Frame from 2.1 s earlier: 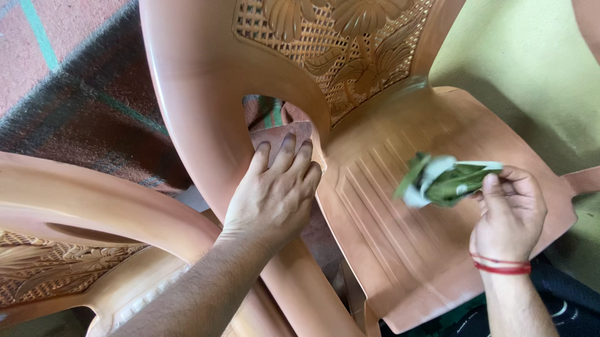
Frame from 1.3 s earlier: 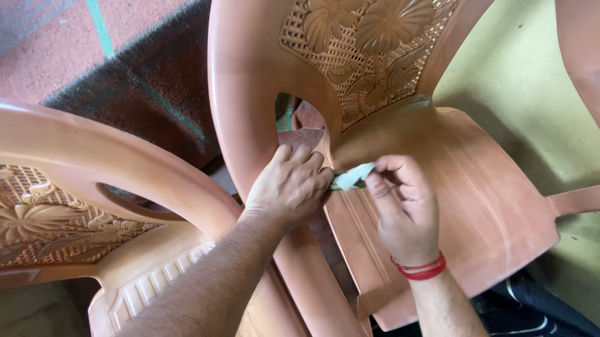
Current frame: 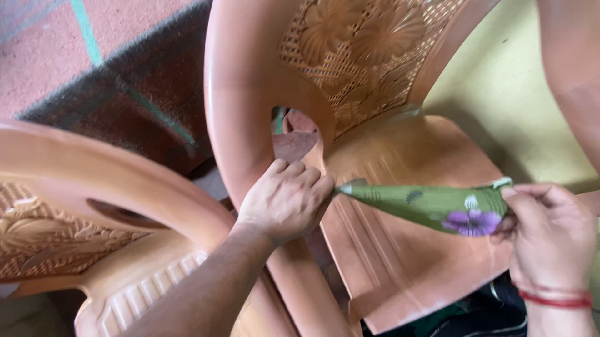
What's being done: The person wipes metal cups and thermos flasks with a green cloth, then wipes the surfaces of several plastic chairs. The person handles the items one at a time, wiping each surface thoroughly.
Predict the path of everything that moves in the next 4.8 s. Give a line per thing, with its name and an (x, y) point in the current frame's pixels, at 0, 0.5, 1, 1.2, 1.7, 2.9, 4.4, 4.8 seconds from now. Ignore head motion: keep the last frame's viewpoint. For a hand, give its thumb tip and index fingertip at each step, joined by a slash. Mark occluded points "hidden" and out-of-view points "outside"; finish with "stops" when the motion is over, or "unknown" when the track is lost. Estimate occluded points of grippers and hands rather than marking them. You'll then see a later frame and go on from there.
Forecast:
green floral cloth: (436, 207) (354, 185) (360, 163) (365, 182) (377, 154) (444, 142) (387, 239) (438, 298)
left hand: (325, 195)/(315, 192) (311, 191)/(308, 173) (316, 192)/(311, 185) (319, 188)/(312, 185) (323, 192)/(313, 183) (330, 200)/(327, 168) (344, 317)/(343, 273) (345, 321)/(341, 274)
right hand: (510, 188)/(511, 191) (400, 166)/(414, 157) (323, 201)/(342, 168) (344, 225)/(363, 193) (347, 184)/(369, 157) (397, 170)/(424, 143) (358, 278)/(368, 248) (396, 313)/(424, 298)

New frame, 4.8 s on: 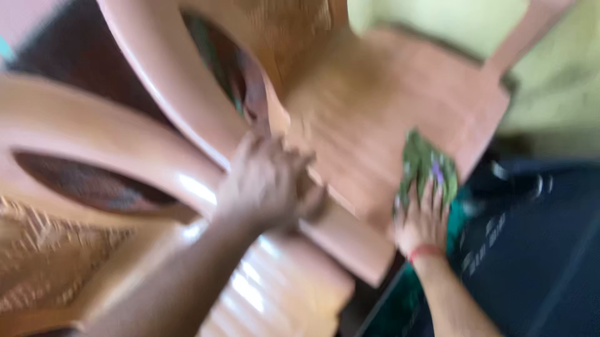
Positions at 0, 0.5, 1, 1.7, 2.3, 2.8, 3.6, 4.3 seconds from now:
green floral cloth: (427, 171) (397, 261) (307, 325) (203, 329) (193, 278) (211, 257) outside (311, 329)
left hand: (323, 186)/(306, 155) (309, 179)/(297, 162) outside outside outside outside outside outside
right hand: (397, 207)/(416, 179) (413, 254)/(405, 256) outside outside/(197, 312) (178, 308)/(183, 269) (188, 271)/(203, 230) outside outside/(301, 320)

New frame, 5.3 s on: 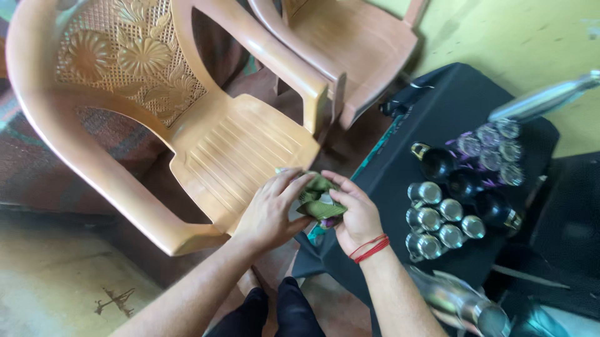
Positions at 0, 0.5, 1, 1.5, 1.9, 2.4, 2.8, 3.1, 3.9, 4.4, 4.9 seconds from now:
green floral cloth: (320, 198) (410, 298) outside outside outside outside outside outside outside outside outside
left hand: (307, 221)/(310, 176) (371, 249)/(387, 242) outside outside outside outside outside outside outside outside (581, 247)/outside
right hand: (333, 191)/(324, 173) (431, 292)/(438, 254) outside outside outside outside outside outside outside outside outside

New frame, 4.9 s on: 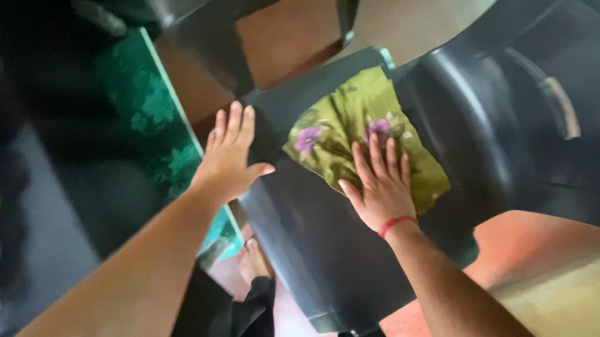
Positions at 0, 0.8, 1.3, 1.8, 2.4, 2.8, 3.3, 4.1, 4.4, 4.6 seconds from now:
green floral cloth: (366, 140) (363, 134) (394, 111) (362, 167) (350, 213) (321, 197) (421, 192) (262, 284) outside outside
left hand: (268, 175)/(246, 113) (266, 168)/(249, 107) (269, 163)/(259, 115) (258, 142)/(262, 121) (248, 207)/(243, 125) (239, 203)/(240, 125) (240, 208)/(240, 128) (259, 284)/(254, 234) outside/(210, 314) outside
right hand: (343, 182)/(357, 144) (318, 178)/(345, 138) (330, 116)/(376, 83) (308, 183)/(343, 149) (307, 232)/(328, 194) (285, 226)/(297, 190) (385, 196)/(424, 170) (290, 257)/(268, 254) (260, 335)/(239, 305) outside/(261, 322)

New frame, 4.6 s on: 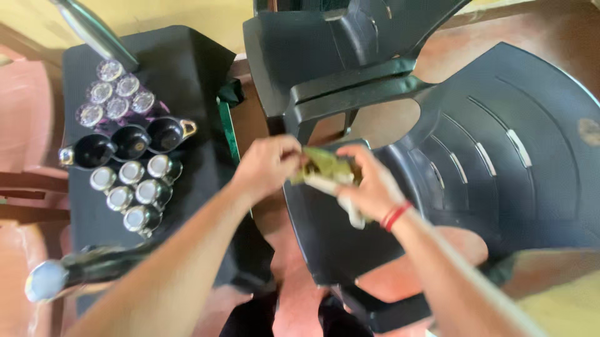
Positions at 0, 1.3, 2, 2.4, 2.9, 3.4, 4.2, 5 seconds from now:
green floral cloth: (328, 174) (251, 83) (321, 29) (323, 60) (328, 48) (329, 49) (368, 39) (314, 113)
left hand: (303, 156)/(300, 155) (227, 76)/(215, 78) (296, 39)/(299, 33) (279, 65)/(273, 48) (279, 66)/(275, 37) (279, 66)/(275, 38) (279, 66)/(275, 39) (273, 83)/(271, 61)
right hand: (338, 190)/(340, 153) (291, 37)/(286, 38) (364, 41)/(360, 40) (302, 75)/(308, 59) (298, 46)/(314, 38) (310, 59)/(321, 43) (346, 47)/(365, 32) (285, 100)/(314, 102)

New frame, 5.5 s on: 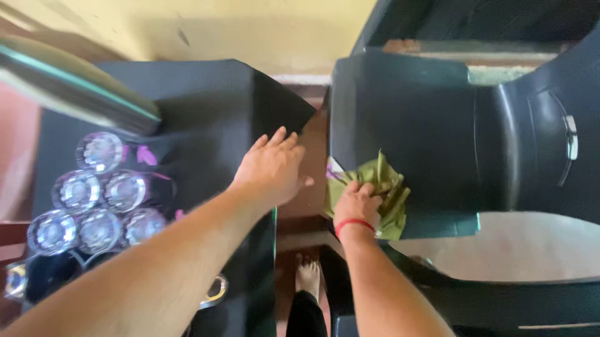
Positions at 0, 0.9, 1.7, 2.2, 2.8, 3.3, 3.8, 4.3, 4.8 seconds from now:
green floral cloth: (368, 195) outside hidden hidden hidden hidden outside outside outside
left hand: (310, 188)/(300, 155) outside unknown
right hand: (353, 201)/(359, 184) outside unknown

